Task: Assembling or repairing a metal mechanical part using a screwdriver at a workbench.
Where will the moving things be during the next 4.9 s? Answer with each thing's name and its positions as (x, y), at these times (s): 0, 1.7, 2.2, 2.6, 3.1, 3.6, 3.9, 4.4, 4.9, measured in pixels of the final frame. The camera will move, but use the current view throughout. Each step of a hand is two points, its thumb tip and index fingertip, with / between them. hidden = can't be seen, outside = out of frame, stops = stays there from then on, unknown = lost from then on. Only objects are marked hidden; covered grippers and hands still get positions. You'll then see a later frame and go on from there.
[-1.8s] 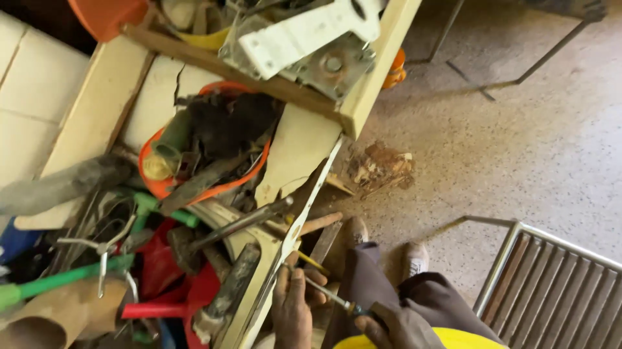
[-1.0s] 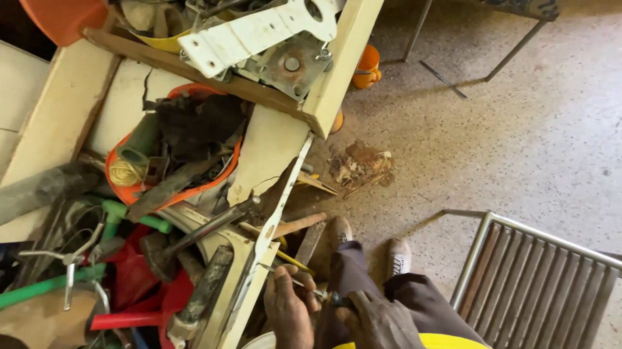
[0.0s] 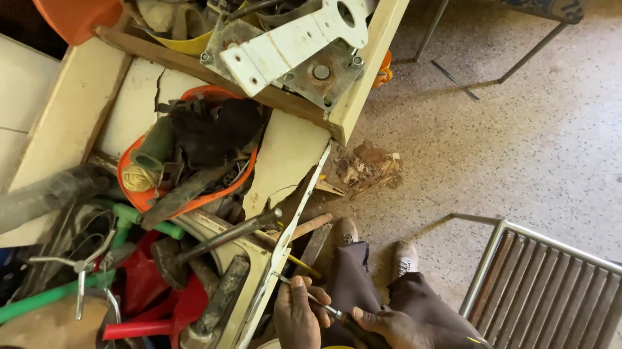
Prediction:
screwdriver with dark handle: (332, 311) (439, 260) (430, 247) (391, 242) (383, 230) (380, 230) (383, 226) (379, 221) (385, 227)
left hand: (296, 276)/(313, 285) (288, 243)/(276, 240) (336, 224)/(338, 224) (324, 205)/(339, 200) (324, 199)/(327, 184) (324, 200)/(322, 181) (323, 199)/(321, 181) (322, 199)/(320, 181) (324, 195)/(329, 181)
right hand: (363, 314)/(366, 332) (459, 291)/(441, 282) (459, 277)/(451, 266) (416, 269)/(413, 236) (410, 256)/(406, 221) (408, 257)/(404, 222) (408, 248)/(406, 217) (405, 242)/(398, 215) (404, 234)/(394, 224)

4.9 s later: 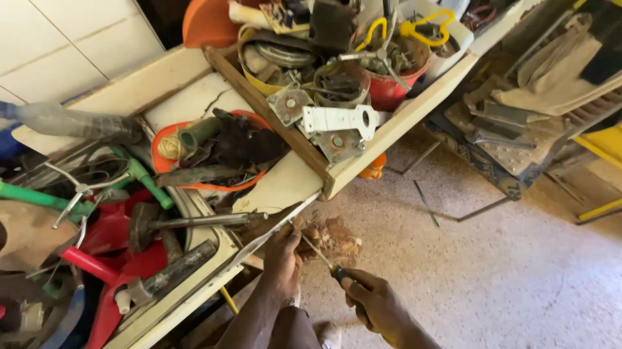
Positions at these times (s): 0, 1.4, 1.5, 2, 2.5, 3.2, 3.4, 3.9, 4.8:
screwdriver with dark handle: (331, 268) (332, 271) (334, 271) (338, 280) (335, 282) (333, 274) (337, 266) (328, 271) (330, 272)
left hand: (296, 225)/(304, 217) (299, 227)/(311, 227) (299, 226)/(311, 226) (298, 230)/(309, 233) (298, 234)/(308, 238) (292, 229)/(302, 229) (295, 224)/(304, 228) (295, 225)/(303, 226) (296, 224)/(307, 233)
right hand: (344, 276)/(338, 270) (343, 288)/(346, 282) (346, 287)/(349, 281) (348, 294)/(352, 274) (341, 287)/(340, 283) (347, 284)/(348, 269) (346, 281)/(346, 279) (346, 278)/(340, 279) (342, 286)/(340, 281)

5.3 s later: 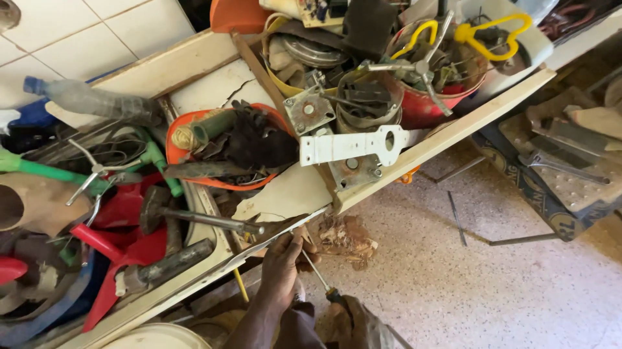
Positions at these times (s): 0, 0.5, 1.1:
right hand: (335, 308)/(338, 296) (340, 296)/(327, 325) (335, 303)/(337, 300)

